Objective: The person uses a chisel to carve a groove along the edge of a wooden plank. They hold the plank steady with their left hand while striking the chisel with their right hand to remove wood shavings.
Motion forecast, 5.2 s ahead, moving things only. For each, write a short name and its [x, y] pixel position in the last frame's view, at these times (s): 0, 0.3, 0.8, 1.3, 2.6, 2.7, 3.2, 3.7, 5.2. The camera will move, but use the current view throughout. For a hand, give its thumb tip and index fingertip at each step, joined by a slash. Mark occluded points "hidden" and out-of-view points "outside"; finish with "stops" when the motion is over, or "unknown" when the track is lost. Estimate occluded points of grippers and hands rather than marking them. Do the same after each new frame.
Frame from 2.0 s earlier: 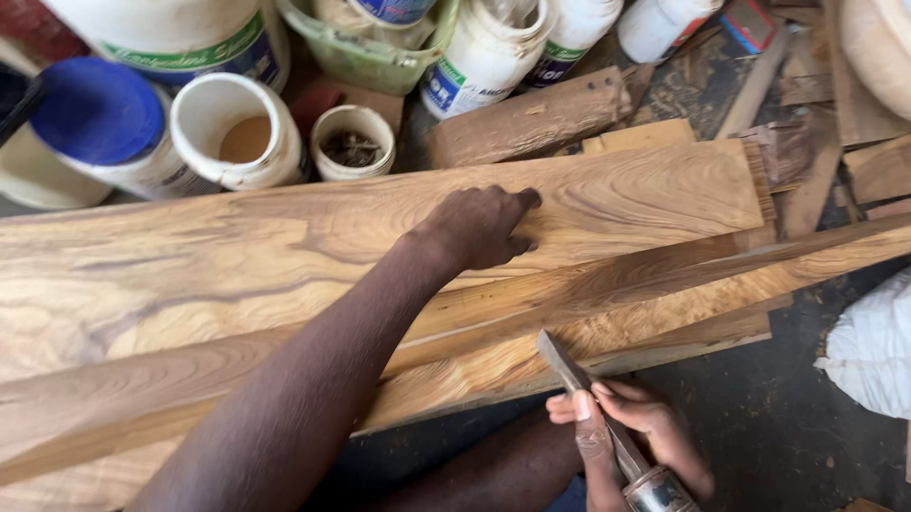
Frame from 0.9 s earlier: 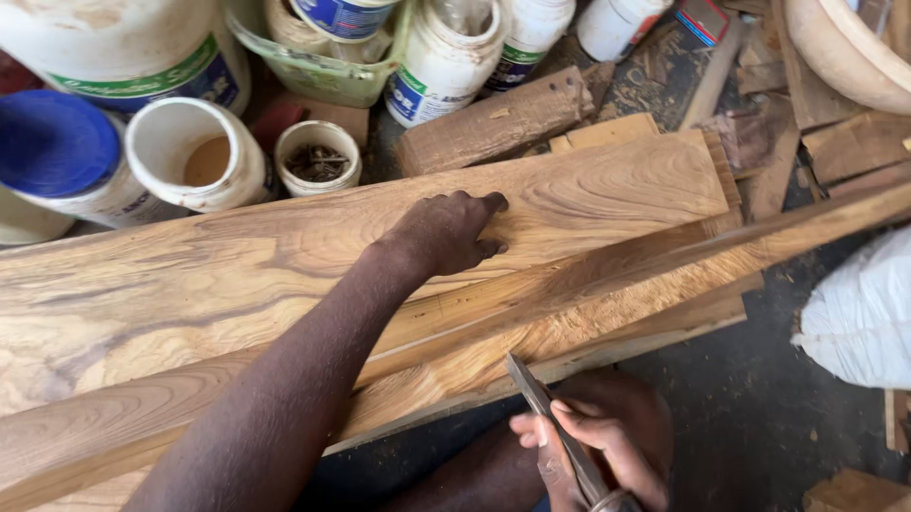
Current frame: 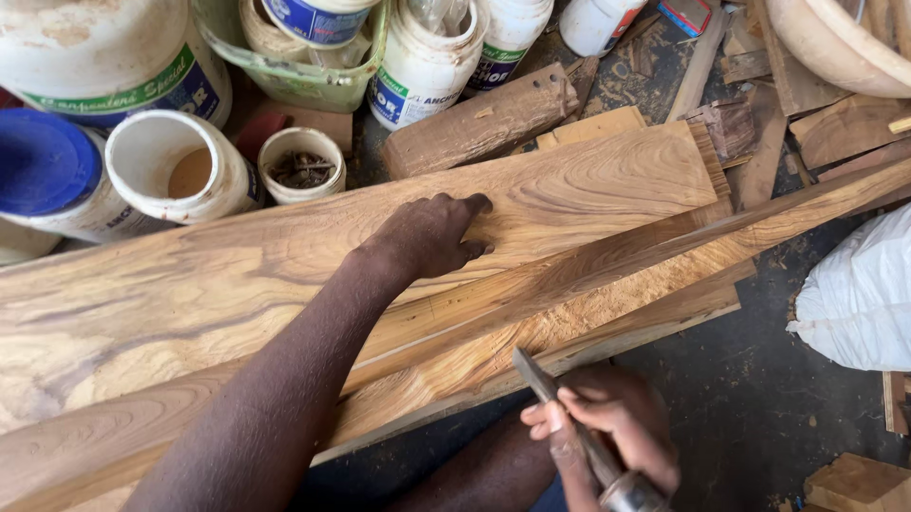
chisel with wooden handle: [587, 447] [586, 449] [576, 441] [591, 442] [594, 434] [598, 425] [619, 438] [655, 444] [651, 436]
right hand: [577, 427]/[560, 406] [590, 441]/[569, 404] [551, 413]/[553, 408] [580, 385]/[548, 378] [565, 417]/[573, 389] [560, 391]/[568, 368] [591, 372]/[557, 371] [619, 411]/[607, 393] [581, 385]/[569, 365]

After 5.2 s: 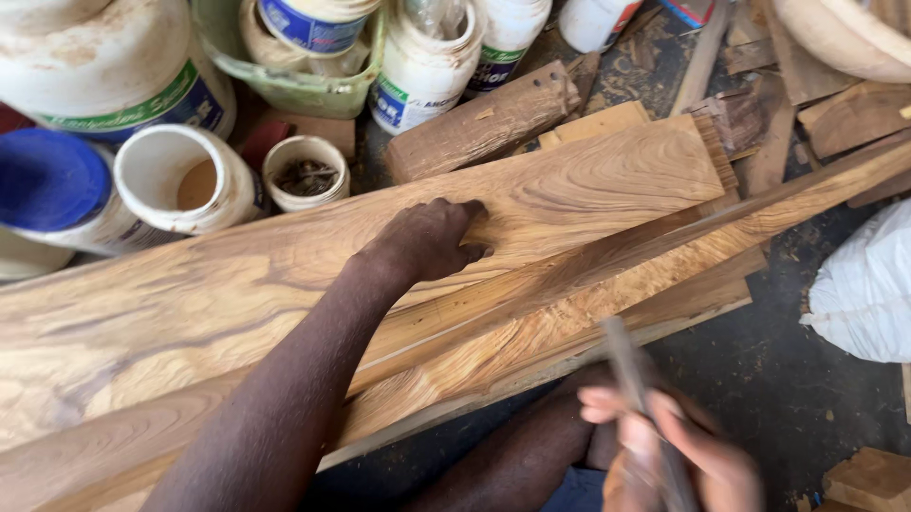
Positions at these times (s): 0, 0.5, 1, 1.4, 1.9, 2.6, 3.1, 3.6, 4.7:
chisel with wooden handle: [658, 434] [623, 453] [606, 420] [607, 417] [630, 431] [625, 436] [676, 439] [627, 445] [672, 429]
right hand: [585, 384]/[573, 364] [584, 365]/[556, 363] [567, 391]/[570, 365] [571, 395]/[575, 367] [601, 361]/[572, 370] [592, 394]/[580, 379] [686, 397]/[616, 390] [602, 365]/[578, 354] [576, 389]/[580, 354]

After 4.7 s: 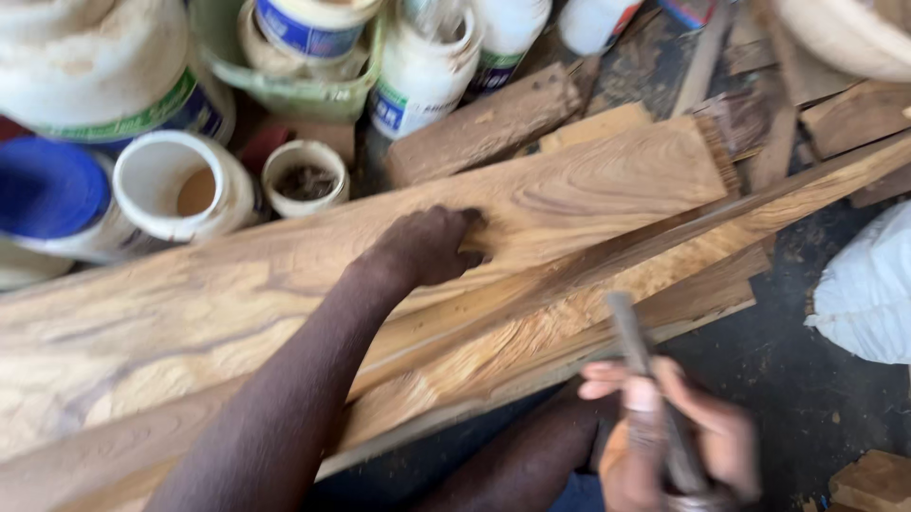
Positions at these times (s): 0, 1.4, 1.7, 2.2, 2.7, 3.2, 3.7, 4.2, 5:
chisel with wooden handle: [666, 427] [607, 467] [592, 461] outside outside outside [579, 455] [576, 451] [558, 459]
long narrow wooden plank: [572, 309] [575, 360] [586, 425] [567, 376] [523, 383] [493, 345] [451, 358] [456, 348] [463, 352]
left hand: [484, 263]/[476, 224] [506, 383]/[484, 307] outside/[539, 452] [404, 425]/[383, 379] [364, 460]/[333, 410] [363, 443]/[357, 371] [341, 447]/[336, 372] [351, 451]/[341, 381] [348, 450]/[348, 375]
right hand: [571, 388]/[575, 353] [594, 430]/[602, 413] [585, 415]/[594, 400] outside/[598, 509] [574, 510]/[596, 485] [513, 472]/[526, 476] [555, 407]/[529, 401] [571, 439]/[546, 418] [536, 416]/[512, 380]

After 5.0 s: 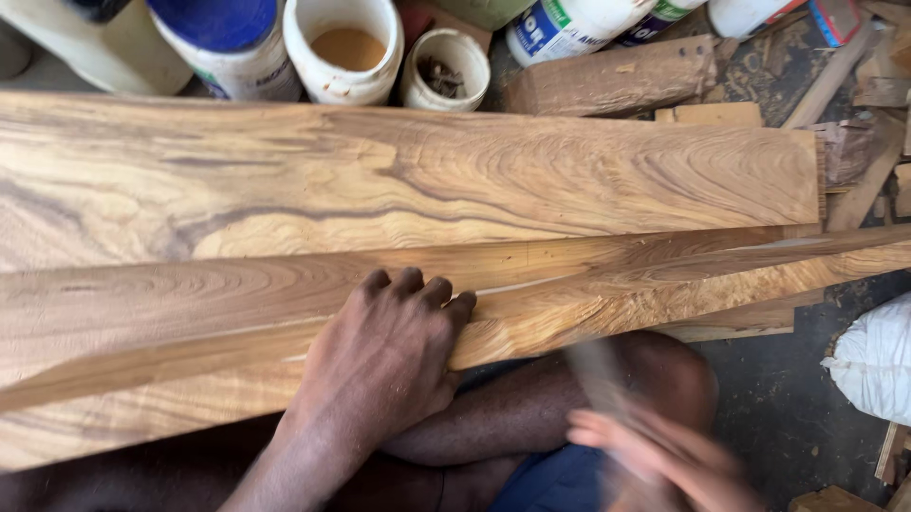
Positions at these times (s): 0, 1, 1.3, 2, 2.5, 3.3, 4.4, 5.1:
chisel with wooden handle: [629, 434] [631, 435] [624, 428] [618, 437] [612, 439] [610, 458] [648, 467] [654, 452]
right hand: [624, 389]/[592, 350] [622, 384]/[577, 359] [589, 402]/[593, 378] [610, 405]/[602, 346] [624, 416]/[599, 371] [617, 420]/[598, 386] [603, 406]/[600, 387] [642, 368]/[625, 347]

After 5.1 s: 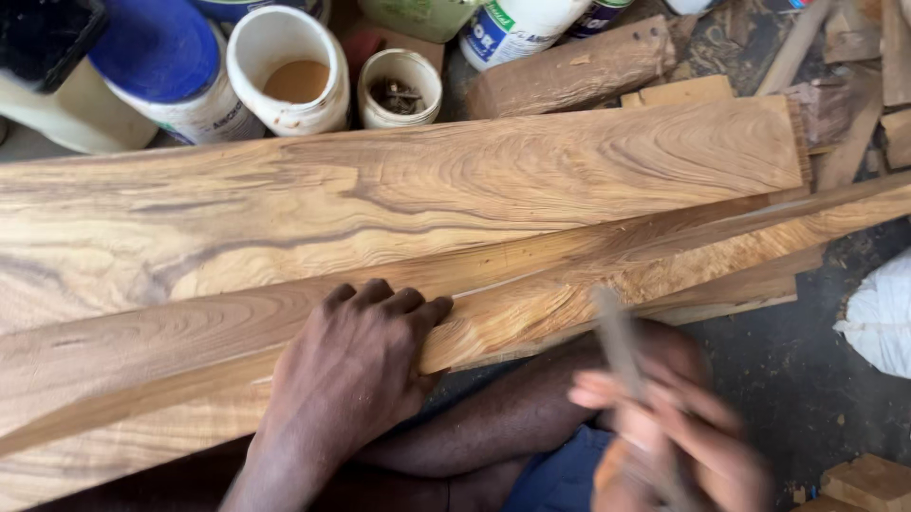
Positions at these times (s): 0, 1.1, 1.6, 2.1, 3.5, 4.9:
chisel with wooden handle: [655, 420] [627, 419] [675, 438] [693, 434] [638, 406] [630, 447]
long narrow wooden plank: [567, 293] [577, 292] [575, 290] [582, 284] [577, 284] [578, 276]
left hand: [426, 365]/[450, 296] [433, 360]/[453, 289] [439, 362]/[456, 289] [440, 362]/[456, 290] [444, 362]/[457, 287] [443, 355]/[455, 285]
right hand: [635, 337]/[617, 319] [618, 394]/[614, 382] [650, 377]/[610, 366] [686, 432]/[679, 399] [609, 346]/[599, 330] [605, 386]/[614, 363]

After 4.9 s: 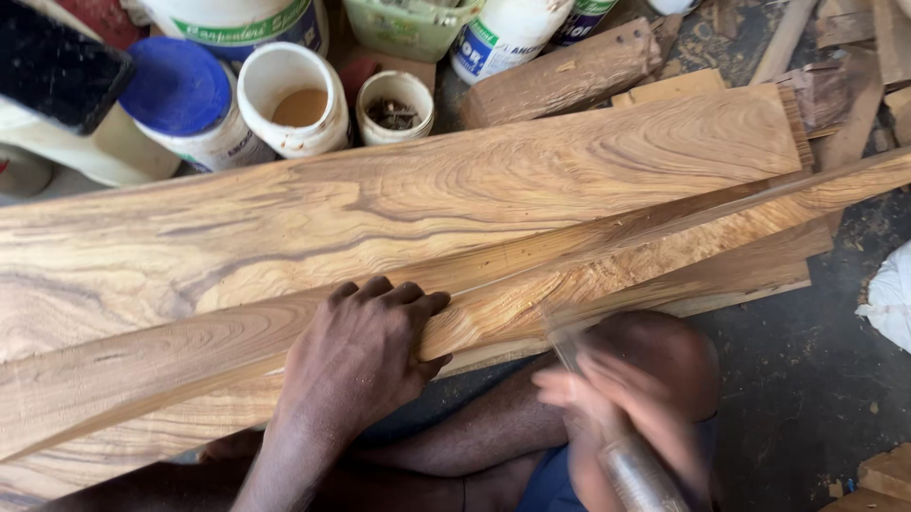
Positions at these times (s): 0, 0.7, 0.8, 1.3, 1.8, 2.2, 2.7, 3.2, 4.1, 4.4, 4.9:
chisel with wooden handle: [612, 435] [622, 462] [638, 469] [657, 462] [657, 447] [639, 416] [609, 399] [622, 382] [686, 373] [635, 385] [659, 388]
long narrow wooden plank: [567, 282] [622, 270] [640, 263] [647, 260] [622, 269] stops
left hand: [432, 362]/[440, 295] [518, 365]/[489, 319] [538, 360]/[496, 329] [635, 368]/[680, 280] [575, 482]/[639, 447] [611, 421]/[679, 349] [509, 142]/[539, 71] [510, 185]/[523, 136] [514, 184]/[522, 143] [517, 186]/[525, 142] [506, 185]/[516, 141]
right hand: [585, 379]/[591, 356] [617, 448]/[618, 428] [627, 450]/[626, 429] [648, 438]/[647, 422] [674, 436]/[658, 420] [650, 420]/[646, 404] [613, 404]/[614, 391] [625, 369]/[595, 371] [633, 359]/[606, 345] [613, 347]/[583, 356] [626, 337]/[590, 353]

